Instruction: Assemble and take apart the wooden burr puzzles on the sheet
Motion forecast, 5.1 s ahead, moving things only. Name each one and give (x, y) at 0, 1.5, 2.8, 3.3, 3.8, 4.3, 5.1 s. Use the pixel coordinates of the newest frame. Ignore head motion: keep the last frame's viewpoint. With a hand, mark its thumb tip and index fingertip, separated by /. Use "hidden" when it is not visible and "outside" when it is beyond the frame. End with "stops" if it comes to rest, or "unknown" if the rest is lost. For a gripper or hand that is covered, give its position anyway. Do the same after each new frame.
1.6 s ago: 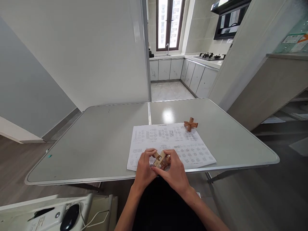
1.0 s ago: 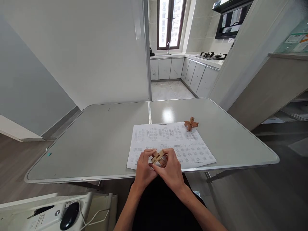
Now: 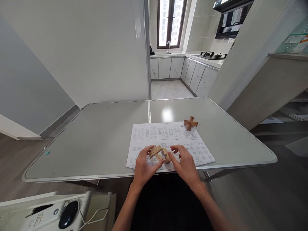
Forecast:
light wooden burr puzzle: (160, 155) (159, 154) (159, 158) (158, 157) (161, 156) (194, 132) (194, 133)
left hand: (162, 160)/(154, 147) (163, 162)/(156, 148) (162, 163)/(160, 150) (165, 166)/(158, 148) (165, 164)/(160, 147) (162, 159)/(161, 150) (159, 157)/(160, 152)
right hand: (170, 152)/(170, 149) (166, 154)/(166, 151) (161, 161)/(161, 158) (165, 154)/(161, 151) (168, 151)/(169, 158) (199, 130)/(199, 137) (187, 145)/(186, 149)

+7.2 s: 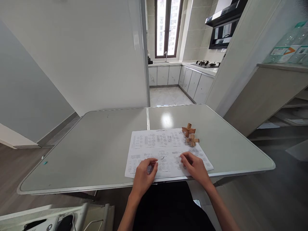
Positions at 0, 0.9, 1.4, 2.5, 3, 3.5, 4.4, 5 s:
reddish wooden cross puzzle: (188, 130) (188, 130) (188, 130) (186, 129) (160, 162) (158, 167) (159, 167) (156, 163)
reddish notched wooden slat: hidden hidden hidden hidden hidden hidden (163, 164) (165, 158)
left hand: (157, 164)/(158, 161) (157, 165)/(158, 161) (157, 165)/(158, 162) (157, 165)/(158, 162) (165, 177)/(155, 151) (168, 183)/(159, 156) (166, 179)/(157, 155) (164, 174)/(154, 153)
right hand: (181, 156)/(181, 160) (181, 156)/(181, 160) (180, 156)/(181, 160) (187, 127)/(190, 130) (166, 158)/(167, 163) (164, 162)/(164, 165) (170, 159)/(168, 162) (172, 158)/(171, 158)

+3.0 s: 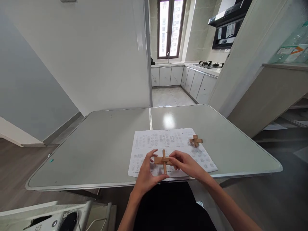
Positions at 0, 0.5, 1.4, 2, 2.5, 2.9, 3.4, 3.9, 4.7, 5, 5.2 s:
reddish wooden cross puzzle: (164, 161) (162, 166) (163, 165) (159, 162) (160, 164) (158, 166) (158, 173) (175, 174) hidden hidden hidden
reddish notched wooden slat: hidden hidden (166, 163) (168, 157) (168, 156) (170, 156) stops
reddish notched wooden slat: hidden hidden hidden hidden hidden hidden hidden (169, 175) (168, 161) (170, 164) (170, 164)
reddish slotted wooden slat: hidden hidden hidden hidden hidden hidden hidden (179, 175) (183, 151) (177, 150) (176, 152)
left hand: (168, 176)/(158, 150) (171, 182)/(162, 155) (169, 178)/(160, 154) (168, 173)/(157, 152) (169, 177)/(157, 151) (161, 182)/(158, 152) (159, 175)/(162, 156) (169, 171)/(168, 179) (163, 159)/(165, 165) (167, 158)/(166, 163) (167, 157)/(162, 158)
right hand: (169, 157)/(170, 162) (167, 161)/(167, 164) (174, 158)/(171, 161) (175, 157)/(174, 157) (172, 166)/(168, 159) (166, 177)/(160, 165) (168, 184)/(161, 177) (182, 172)/(170, 170) (181, 151)/(180, 152) (176, 150)/(174, 150) (175, 151)/(173, 150)

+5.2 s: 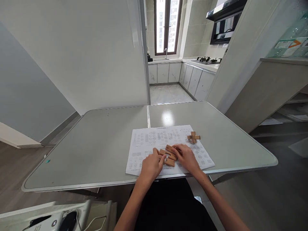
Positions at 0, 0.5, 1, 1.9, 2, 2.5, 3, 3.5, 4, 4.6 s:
reddish notched wooden slat: (168, 154) (169, 155) (169, 150) (139, 137) stops
reddish notched wooden slat: (167, 162) (170, 161) hidden hidden hidden (137, 143) stops
reddish slotted wooden slat: (173, 150) (172, 151) (172, 147) (140, 133) stops
left hand: (165, 155)/(160, 156) (167, 156)/(160, 151) (182, 161)/(183, 150) (147, 136)/(146, 130) (147, 136)/(146, 131) (166, 156)/(169, 155) (160, 156)/(162, 161) stops
right hand: (173, 148)/(171, 148) (175, 147)/(171, 147) (181, 144)/(179, 143) (179, 145)/(178, 144) (179, 145)/(178, 145) (178, 146)/(176, 146) (178, 147)/(176, 147) (180, 145)/(180, 141) (182, 143)/(192, 132) (182, 144)/(187, 136)

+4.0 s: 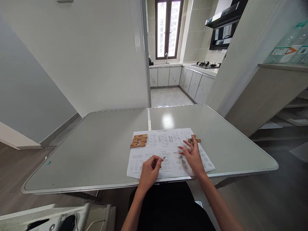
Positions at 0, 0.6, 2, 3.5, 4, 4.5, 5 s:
light wooden burr puzzle: (194, 140) (189, 142) (166, 163) stops
left hand: (162, 159)/(163, 164) (162, 159)/(163, 164) (173, 172)/(167, 155) stops
right hand: (183, 145)/(193, 135) (183, 146)/(188, 138) (173, 162)/(170, 160) (171, 166)/(170, 170) (171, 166)/(168, 167) (171, 165)/(169, 170) (173, 161)/(173, 172)

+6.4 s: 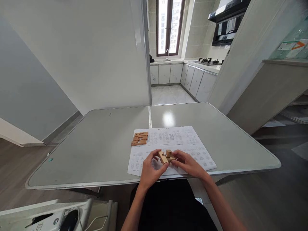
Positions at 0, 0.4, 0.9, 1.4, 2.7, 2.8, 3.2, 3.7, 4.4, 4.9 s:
light wooden burr puzzle: (168, 157) (168, 155) (168, 155) (167, 156) (143, 174) (142, 174) hidden hidden hidden hidden
light notched wooden block: (162, 157) (143, 149) (136, 148) (138, 149) stops
light notched wooden block: hidden hidden hidden hidden (145, 169) (144, 169) (143, 162) (132, 159) (133, 156) (135, 156)
light notched wooden block: hidden hidden hidden hidden (142, 179) (141, 180) (144, 178) (145, 156) (138, 152) (137, 152)
left hand: (167, 163)/(162, 151) (150, 152)/(140, 145) (142, 149)/(132, 146) (150, 148)/(142, 141) (146, 158)/(145, 168) (145, 157)/(144, 168) (143, 153)/(141, 162) (132, 152)/(130, 153) (131, 152)/(129, 156) (129, 154)/(126, 154)
right hand: (172, 161)/(171, 159) (172, 159)/(171, 157) (172, 159)/(171, 157) (172, 160)/(171, 157) (156, 178)/(147, 180) (155, 178)/(147, 181) (157, 178)/(149, 180) (149, 160)/(149, 159) (142, 155)/(142, 153) (165, 154)/(164, 154)

